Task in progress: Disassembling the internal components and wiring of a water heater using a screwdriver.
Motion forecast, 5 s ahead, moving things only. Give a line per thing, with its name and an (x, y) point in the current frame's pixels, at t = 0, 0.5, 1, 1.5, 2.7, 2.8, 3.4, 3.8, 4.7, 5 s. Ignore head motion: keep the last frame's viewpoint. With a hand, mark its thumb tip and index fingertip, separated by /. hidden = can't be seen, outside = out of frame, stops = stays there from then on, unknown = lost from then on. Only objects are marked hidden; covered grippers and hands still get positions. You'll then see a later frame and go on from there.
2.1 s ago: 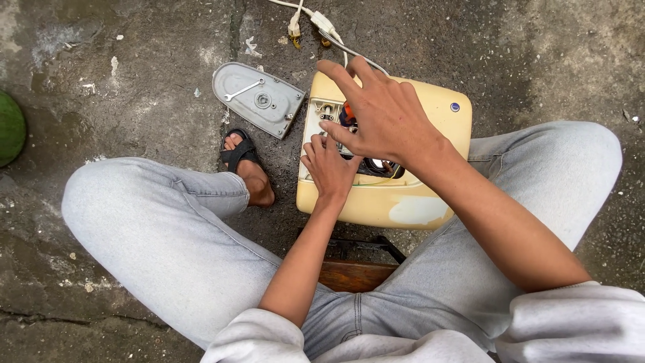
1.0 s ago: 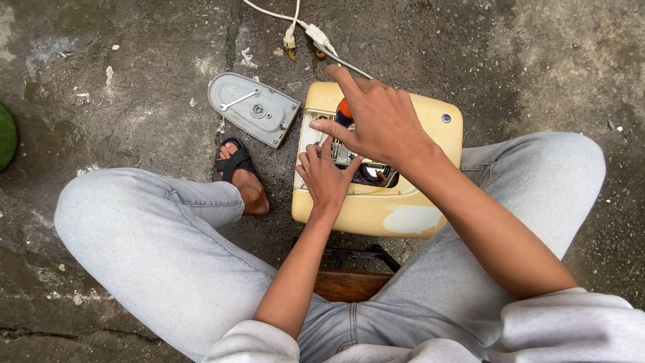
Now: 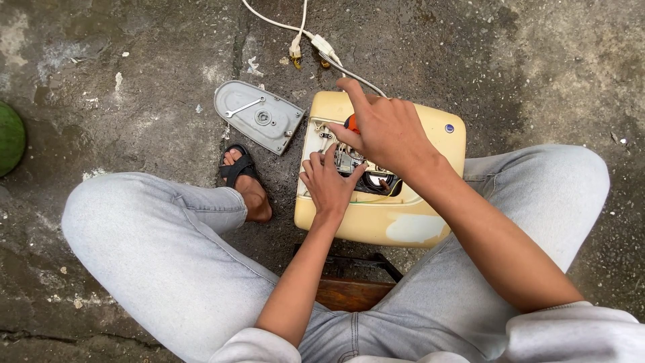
right hand: (334, 127)/(339, 87) (333, 134)/(331, 82) (338, 140)/(320, 91) (346, 141)/(330, 100) (349, 132)/(330, 82) (339, 122)/(340, 80) (332, 123)/(343, 88) (348, 135)/(333, 81) (346, 141)/(331, 83) (332, 125)/(340, 87)

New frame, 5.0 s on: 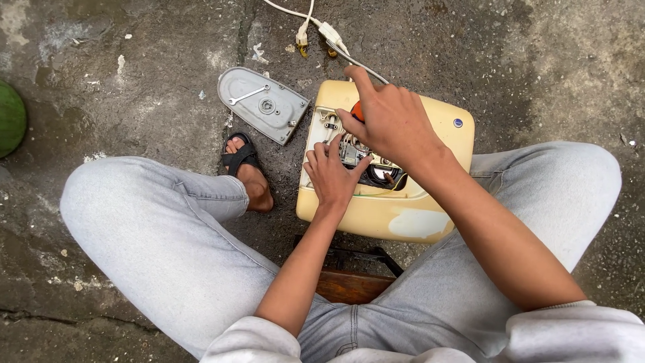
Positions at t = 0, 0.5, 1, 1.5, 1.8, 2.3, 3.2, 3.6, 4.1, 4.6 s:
right hand: (339, 114)/(349, 74) (334, 116)/(350, 83) (345, 117)/(345, 81) (350, 134)/(341, 107) (346, 119)/(351, 92) (341, 130)/(330, 99) (329, 115)/(366, 102) (357, 147)/(341, 101) (348, 110)/(365, 91) (338, 127)/(350, 104)

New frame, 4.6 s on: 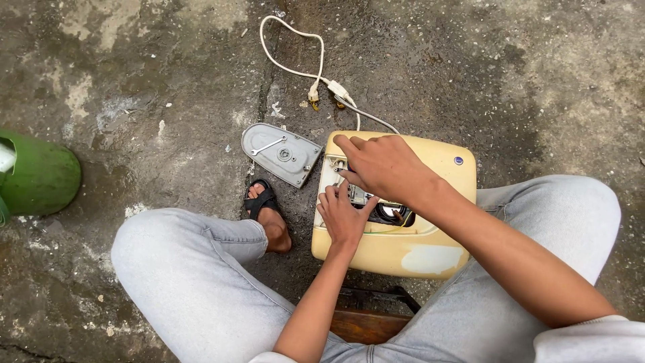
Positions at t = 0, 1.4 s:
right hand: (342, 173)/(351, 153) (354, 177)/(361, 160)

